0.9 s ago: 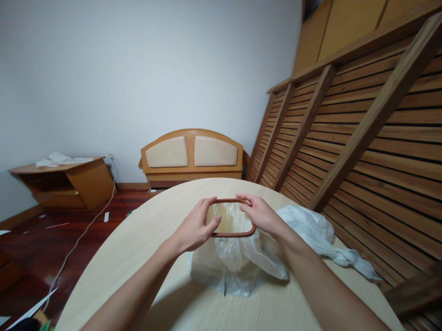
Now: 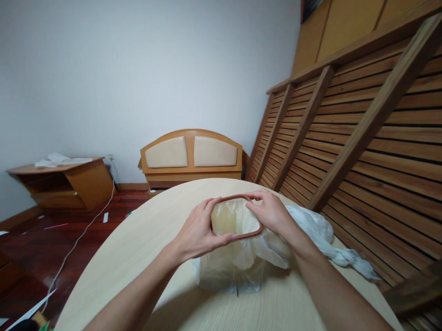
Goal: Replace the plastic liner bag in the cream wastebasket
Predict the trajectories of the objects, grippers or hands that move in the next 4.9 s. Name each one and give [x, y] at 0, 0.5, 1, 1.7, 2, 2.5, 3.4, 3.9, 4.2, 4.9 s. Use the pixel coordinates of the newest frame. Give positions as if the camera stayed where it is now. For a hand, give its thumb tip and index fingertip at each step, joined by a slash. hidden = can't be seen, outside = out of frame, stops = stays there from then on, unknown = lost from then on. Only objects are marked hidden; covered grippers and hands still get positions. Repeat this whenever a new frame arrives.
brown retaining ring: [236, 217] [235, 216] [235, 215] [224, 243] [218, 207] [231, 228] [235, 216] stops
left hand: [235, 237]/[224, 198] [217, 208]/[217, 195] [205, 194]/[212, 190] [217, 201]/[217, 205] [193, 189]/[198, 186] [213, 200]/[212, 193] [215, 203]/[211, 197] stops
right hand: [247, 202]/[240, 196] [245, 198]/[242, 196] [243, 193]/[241, 192] [230, 209]/[227, 205] [234, 201]/[235, 186] [238, 197]/[235, 197] [242, 201]/[237, 198] [244, 205]/[238, 203] [244, 205]/[239, 202] [245, 206]/[241, 209]

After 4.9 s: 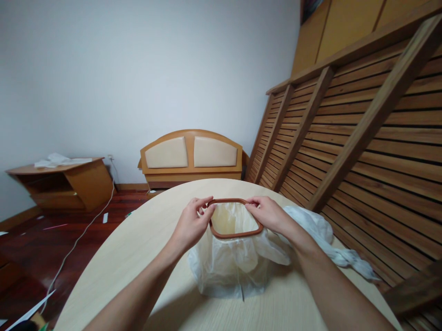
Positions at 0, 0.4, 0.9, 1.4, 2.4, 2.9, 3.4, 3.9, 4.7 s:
cream wastebasket: [232, 253] [229, 253] [227, 254] stops
left hand: [215, 204]/[214, 197] [226, 217]/[224, 199] [233, 236]/[228, 206] [234, 239]/[228, 207] [231, 239]/[226, 204] stops
right hand: [246, 206]/[242, 209] [240, 203]/[234, 198] [239, 204]/[233, 199] [238, 203]/[230, 203] [224, 220]/[224, 198] [224, 225]/[223, 199] stops

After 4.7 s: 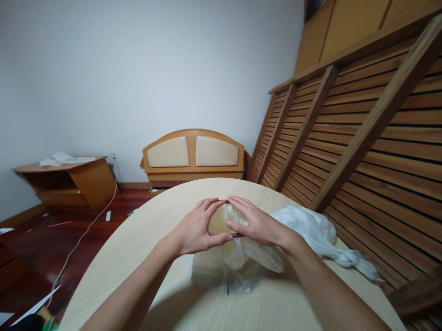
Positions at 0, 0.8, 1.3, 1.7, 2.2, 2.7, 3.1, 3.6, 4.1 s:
brown retaining ring: [230, 218] [227, 216] [228, 207] [227, 203] [229, 193] [230, 191] stops
cream wastebasket: [228, 255] [226, 252] [228, 236] [227, 232] [228, 220] [228, 217] [232, 215] stops
translucent white liner bag: [233, 265] [233, 263] [235, 249] [235, 244] [233, 231] [232, 228] [232, 225] [231, 223] [230, 222]
left hand: [232, 239]/[227, 203] [229, 237]/[225, 204] [225, 218]/[228, 209] [222, 212]/[224, 203] [220, 225]/[212, 208] [230, 246]/[234, 246] [221, 240]/[218, 243] [219, 237]/[211, 214] [220, 234]/[209, 209]
right hand: [225, 225]/[225, 199] [226, 217]/[225, 199] [230, 207]/[227, 196] [234, 215]/[229, 203] [231, 206]/[231, 198] [235, 204]/[234, 188] [239, 202]/[237, 192] [235, 227]/[257, 191] [237, 226]/[244, 208]

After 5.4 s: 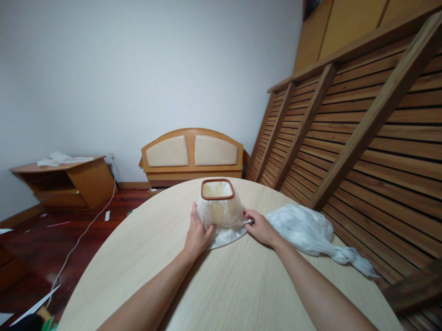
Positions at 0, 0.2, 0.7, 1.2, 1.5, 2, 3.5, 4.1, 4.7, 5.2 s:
left hand: [213, 223]/[195, 203] [214, 222]/[202, 203] [225, 243]/[229, 245] [233, 257]/[231, 259] [232, 262]/[229, 262] [223, 255]/[225, 254] [232, 257]/[228, 257] [214, 225]/[196, 203] [220, 229]/[216, 217] [225, 240]/[225, 243]
right hand: [247, 224]/[247, 223] [251, 218]/[250, 215] [254, 216]/[249, 208] [252, 221]/[250, 222] [250, 225]/[246, 226] [238, 245]/[235, 242] [238, 235]/[248, 240] [238, 224]/[234, 224] [248, 211]/[247, 208] [253, 212]/[248, 208]

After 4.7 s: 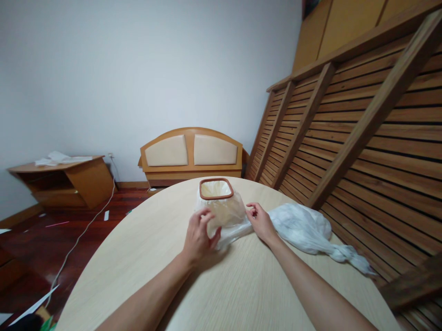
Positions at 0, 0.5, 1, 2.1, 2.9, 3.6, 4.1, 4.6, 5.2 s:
translucent white liner bag: [224, 221] [222, 218] [224, 215] [219, 225] [213, 228] hidden hidden [213, 229] [202, 227]
left hand: [219, 228]/[215, 215] [223, 239]/[224, 242] [218, 229]/[220, 230] [216, 221]/[194, 200] [216, 219]/[194, 196] unknown
right hand: [246, 210]/[246, 207] [252, 211]/[246, 207] [244, 221]/[246, 214] [230, 228]/[229, 217] [223, 226]/[234, 197] unknown

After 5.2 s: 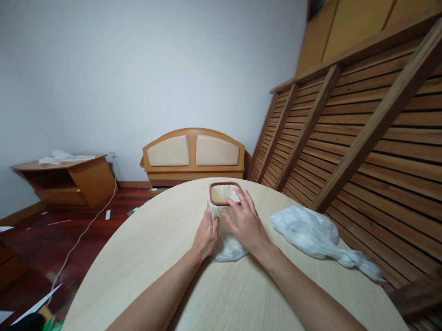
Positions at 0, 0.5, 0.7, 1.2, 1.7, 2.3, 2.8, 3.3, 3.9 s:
brown retaining ring: [226, 193] [226, 190] [232, 183] [255, 167] [271, 176] [275, 178] stops
cream wastebasket: [224, 218] [221, 211] [229, 206] [251, 190] [265, 195] [272, 194] stops
translucent white liner bag: [226, 234] [222, 237] [223, 219] [245, 198] [258, 202] [264, 203] stops
right hand: [226, 213]/[224, 195] [217, 203]/[224, 197] [225, 194]/[231, 191] [248, 176]/[255, 174] [263, 184]/[270, 182] [253, 202]/[254, 190] [236, 238]/[236, 223] stops

